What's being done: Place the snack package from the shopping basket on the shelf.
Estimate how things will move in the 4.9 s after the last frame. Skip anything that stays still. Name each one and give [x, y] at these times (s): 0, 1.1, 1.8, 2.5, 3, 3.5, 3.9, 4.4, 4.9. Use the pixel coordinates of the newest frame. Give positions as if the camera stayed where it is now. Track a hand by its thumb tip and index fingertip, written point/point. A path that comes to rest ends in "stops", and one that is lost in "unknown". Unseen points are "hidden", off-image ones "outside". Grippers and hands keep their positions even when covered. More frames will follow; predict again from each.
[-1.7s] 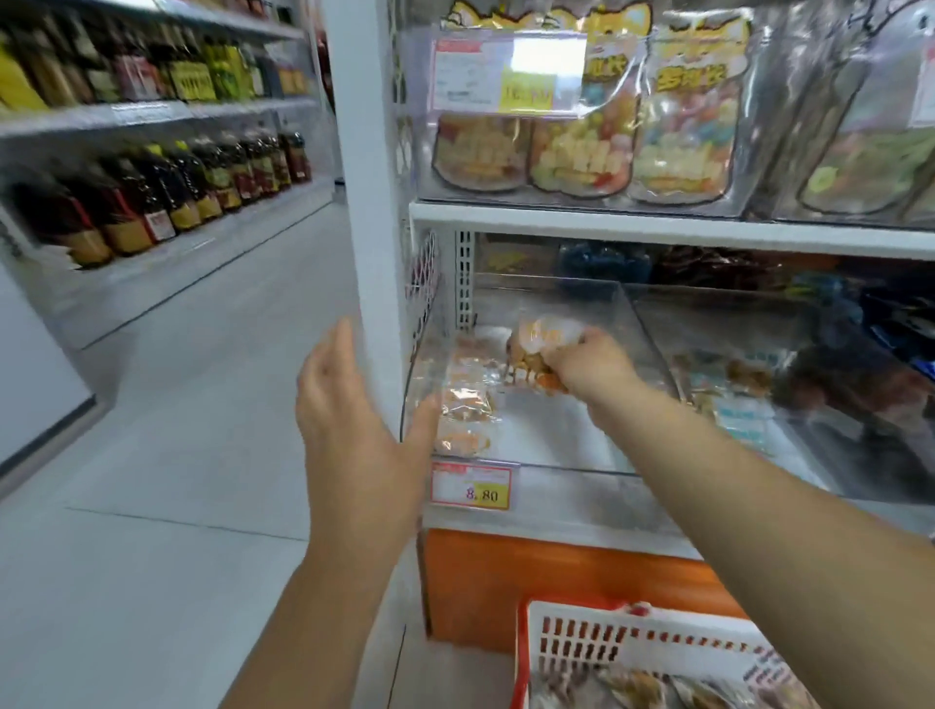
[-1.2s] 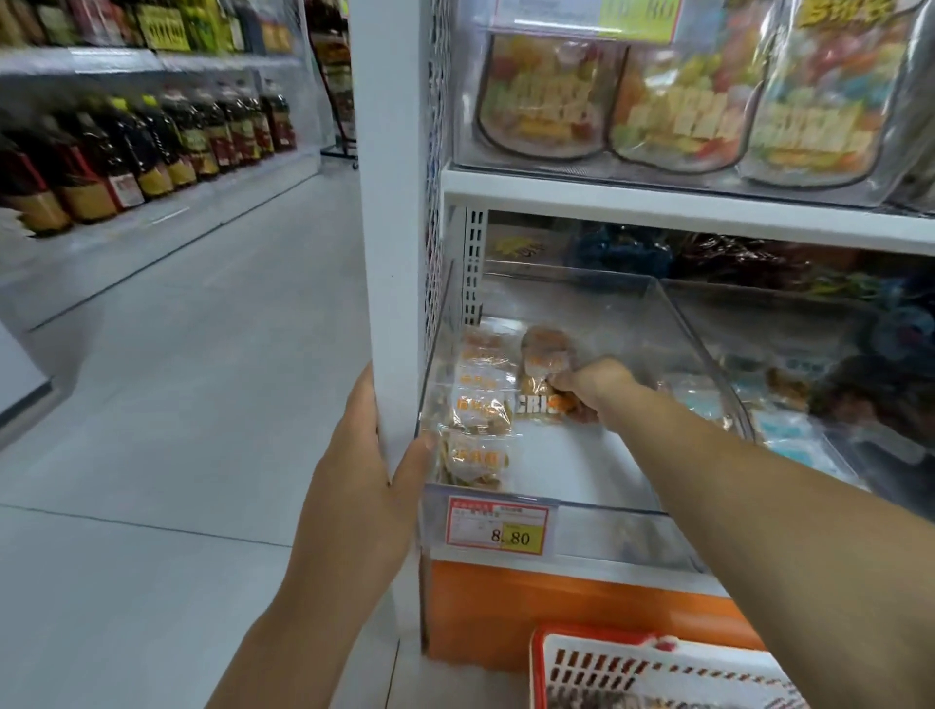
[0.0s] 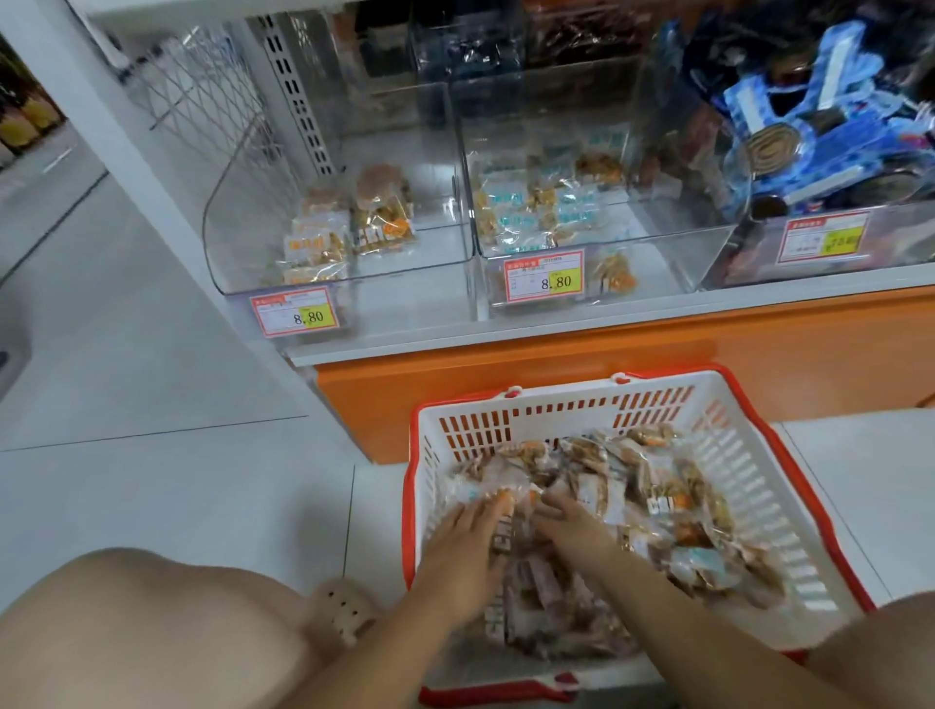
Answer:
clear snack packet with teal lettering: hidden [533, 471] [566, 448] [672, 72] [611, 162] [612, 157] [607, 166] [610, 183] [610, 183]
left hand: [503, 552]/[508, 486] [518, 475]/[505, 448] [559, 462]/[556, 448] [498, 192]/[449, 119] [487, 195]/[443, 120] [485, 191]/[438, 116] [487, 192]/[443, 117] [563, 349]/[574, 308] [549, 542]/[546, 487]
right hand: [527, 516]/[524, 507] [568, 462]/[561, 464] [602, 443]/[598, 446] [650, 93]/[703, 69] [631, 157]/[634, 155] [641, 138]/[640, 107] [632, 176]/[636, 172] [651, 336]/[643, 314] [592, 521]/[595, 466]

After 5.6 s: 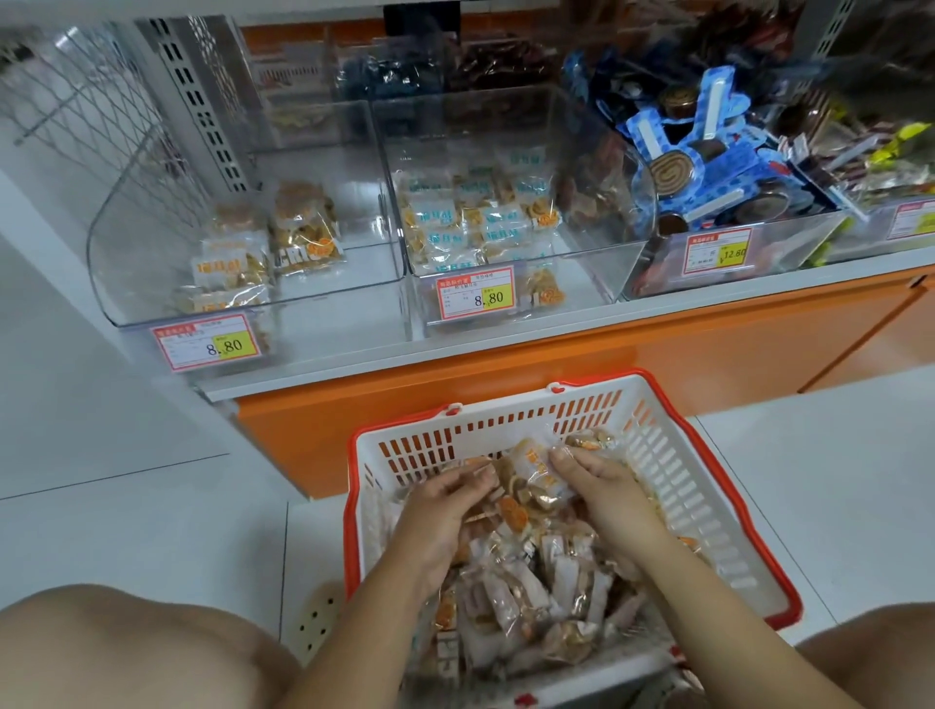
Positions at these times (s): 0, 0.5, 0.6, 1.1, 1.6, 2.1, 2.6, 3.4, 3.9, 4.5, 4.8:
clear snack packet with orange lettering: [532, 484] [488, 443] [464, 413] [293, 220] [297, 254] [304, 259] [304, 259] [304, 259] [304, 259] hidden hidden
clear snack packet with orange lettering: hidden hidden hidden hidden hidden hidden [494, 557] [499, 513] [392, 377] [296, 266] [300, 276]
left hand: [497, 479]/[501, 470] [461, 462]/[455, 436] [444, 439]/[431, 403] [124, 273]/outside [99, 265]/[61, 246] [427, 457]/[425, 399] [474, 582]/[475, 514] [478, 492]/[482, 487] [341, 350]/[343, 333] [131, 320]/[112, 293] [140, 328]/[110, 294]
right hand: [545, 445]/[551, 482] [497, 465]/[503, 458] [471, 446]/[475, 437] [303, 234]/[319, 235] [297, 246]/[322, 241] [514, 484]/[495, 468] [512, 574]/[512, 555] [529, 512]/[518, 503] [370, 380]/[419, 383] [291, 280]/[307, 274] [284, 273]/[329, 257]

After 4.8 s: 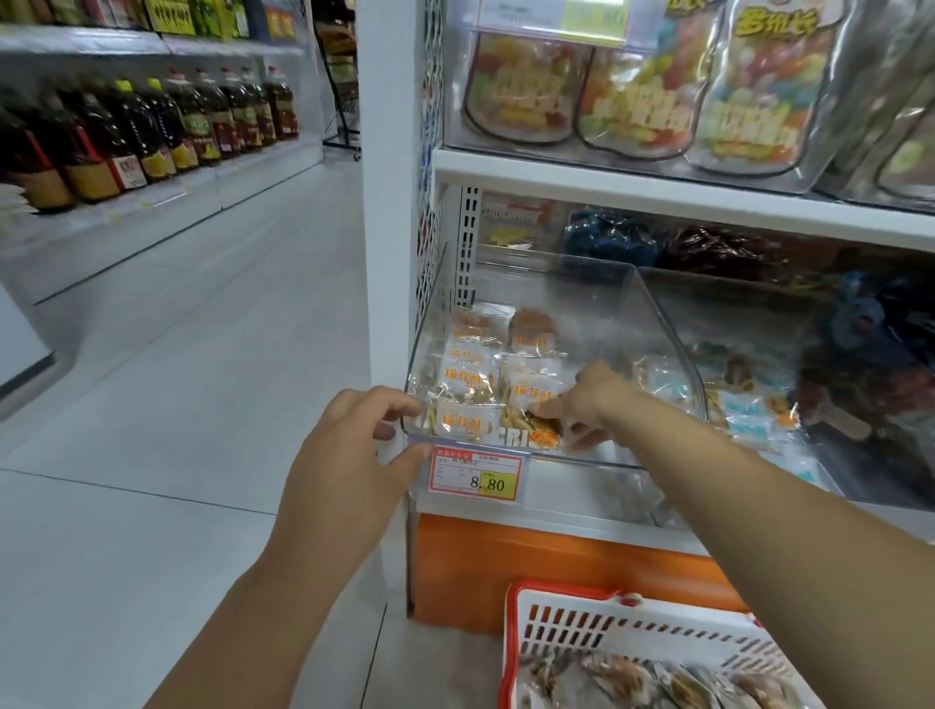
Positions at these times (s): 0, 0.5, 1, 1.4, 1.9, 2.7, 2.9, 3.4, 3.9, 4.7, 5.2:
clear snack packet with teal lettering: hidden hidden outside outside outside [882, 660] outside [795, 409] [797, 412] [809, 431] [809, 431]
left hand: [424, 441]/[422, 406] [633, 676]/[633, 613] outside outside outside [864, 672]/[834, 613] [896, 546]/[885, 496] [745, 442]/[690, 344] [742, 447]/[687, 346] [816, 671]/[818, 581] outside
right hand: [528, 406]/[564, 398] outside outside outside outside [931, 685]/[904, 647] outside [841, 406]/[839, 400] [819, 426]/[805, 372] outside outside

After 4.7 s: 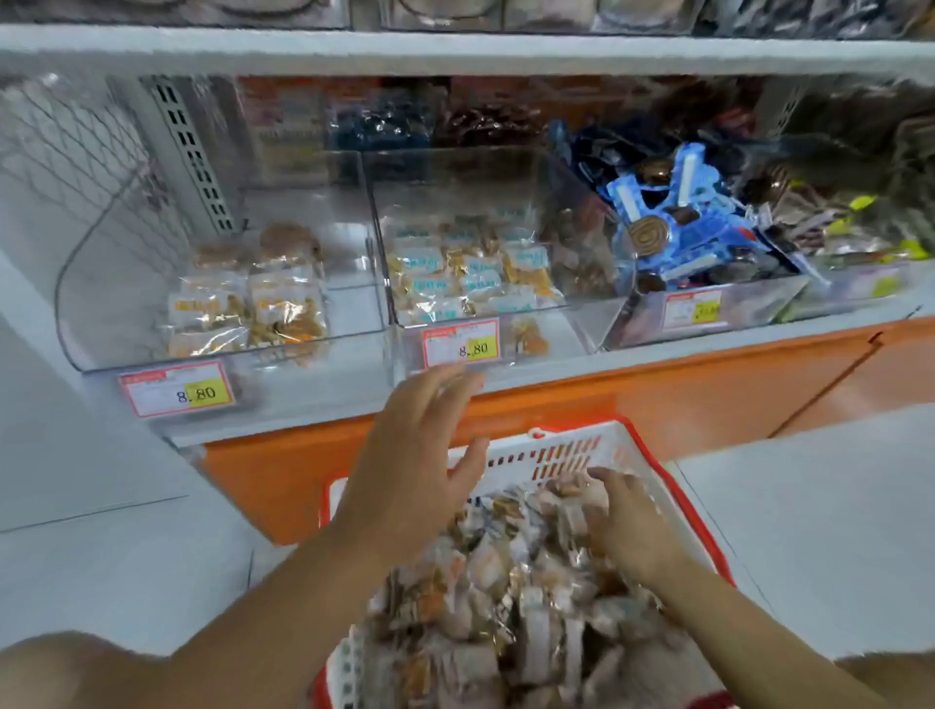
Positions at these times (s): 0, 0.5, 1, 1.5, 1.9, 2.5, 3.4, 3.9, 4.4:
clear snack packet with teal lettering: hidden hidden hidden hidden [521, 550] [528, 559] [546, 252] [539, 279] [533, 275]
left hand: [491, 449]/[487, 383] [499, 658]/[509, 596] [525, 629]/[517, 580] [516, 613]/[503, 580] [549, 574]/[540, 545] [539, 593]/[538, 565] [398, 265]/[361, 206] stops
right hand: [590, 510]/[592, 477] [570, 625]/[586, 566] [609, 574]/[602, 565] [580, 563]/[585, 538] [547, 519]/[544, 529] [543, 514]/[532, 529] [576, 242]/[556, 211] [562, 256]/[545, 235] [557, 292]/[524, 237]

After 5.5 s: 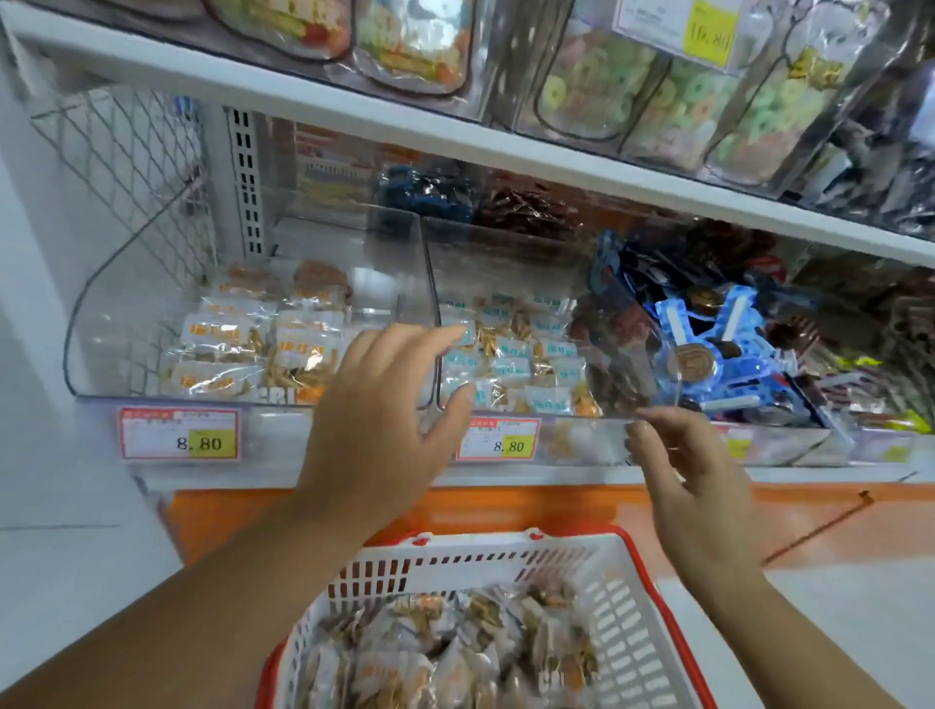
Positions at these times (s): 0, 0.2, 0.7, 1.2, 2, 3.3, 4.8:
clear snack packet with teal lettering: hidden hidden hidden [524, 699] [642, 530] [586, 401] [591, 417]
left hand: [465, 379]/[461, 320] [515, 606]/[528, 553] outside [512, 692]/[512, 658] [582, 578]/[569, 526] [462, 365]/[429, 283] outside
right hand: [633, 426]/[628, 418] [577, 647]/[563, 653] outside outside/[562, 679] [653, 554]/[654, 499] [601, 405]/[579, 384] outside

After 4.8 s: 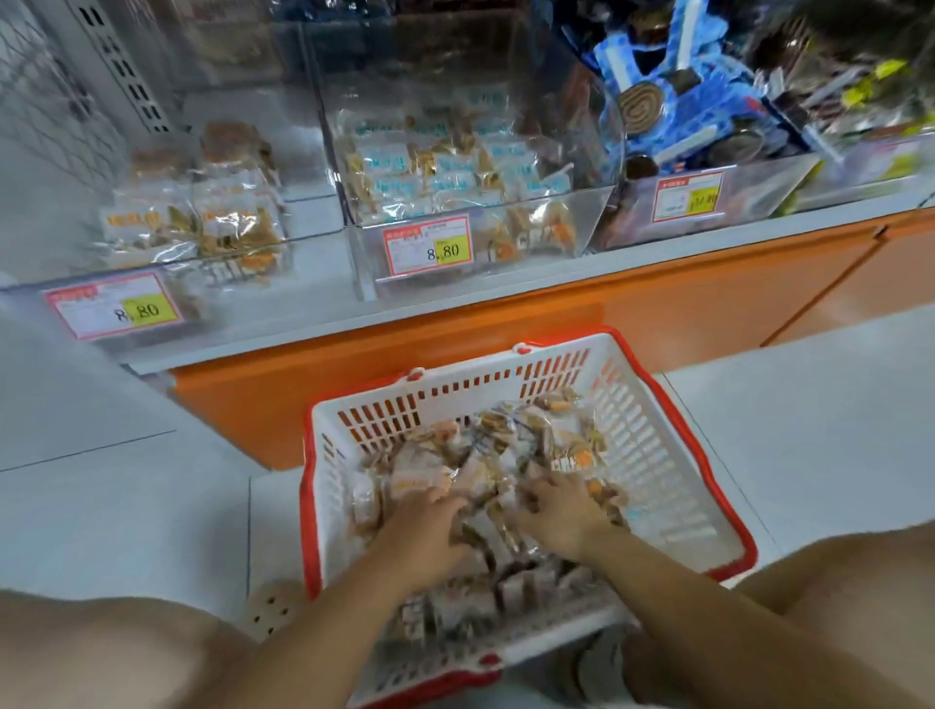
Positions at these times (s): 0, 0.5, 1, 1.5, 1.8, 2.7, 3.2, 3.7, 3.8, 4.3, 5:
clear snack packet with orange lettering: hidden [481, 481] [477, 464] [474, 455] [373, 326] [245, 272] stops
clear snack packet with teal lettering: hidden hidden hidden hidden hidden hidden hidden [442, 589] [443, 574] [408, 490] [422, 448]
left hand: [472, 541]/[469, 492] [448, 442]/[479, 481] [472, 483]/[460, 444] [463, 476]/[458, 440] [359, 354]/[338, 295] outside [328, 438]/[310, 362] [395, 588]/[416, 571] [401, 585]/[410, 575] [389, 452]/[397, 458] [392, 462]/[398, 462]
right hand: [508, 511]/[523, 513] [478, 505]/[493, 474] [500, 447]/[496, 461] [492, 439]/[491, 421] [362, 353]/[369, 290] [220, 264]/[277, 200] [458, 473]/[445, 466] [470, 615]/[440, 534] [480, 609]/[457, 534] [429, 475]/[417, 489] [454, 439]/[446, 447]

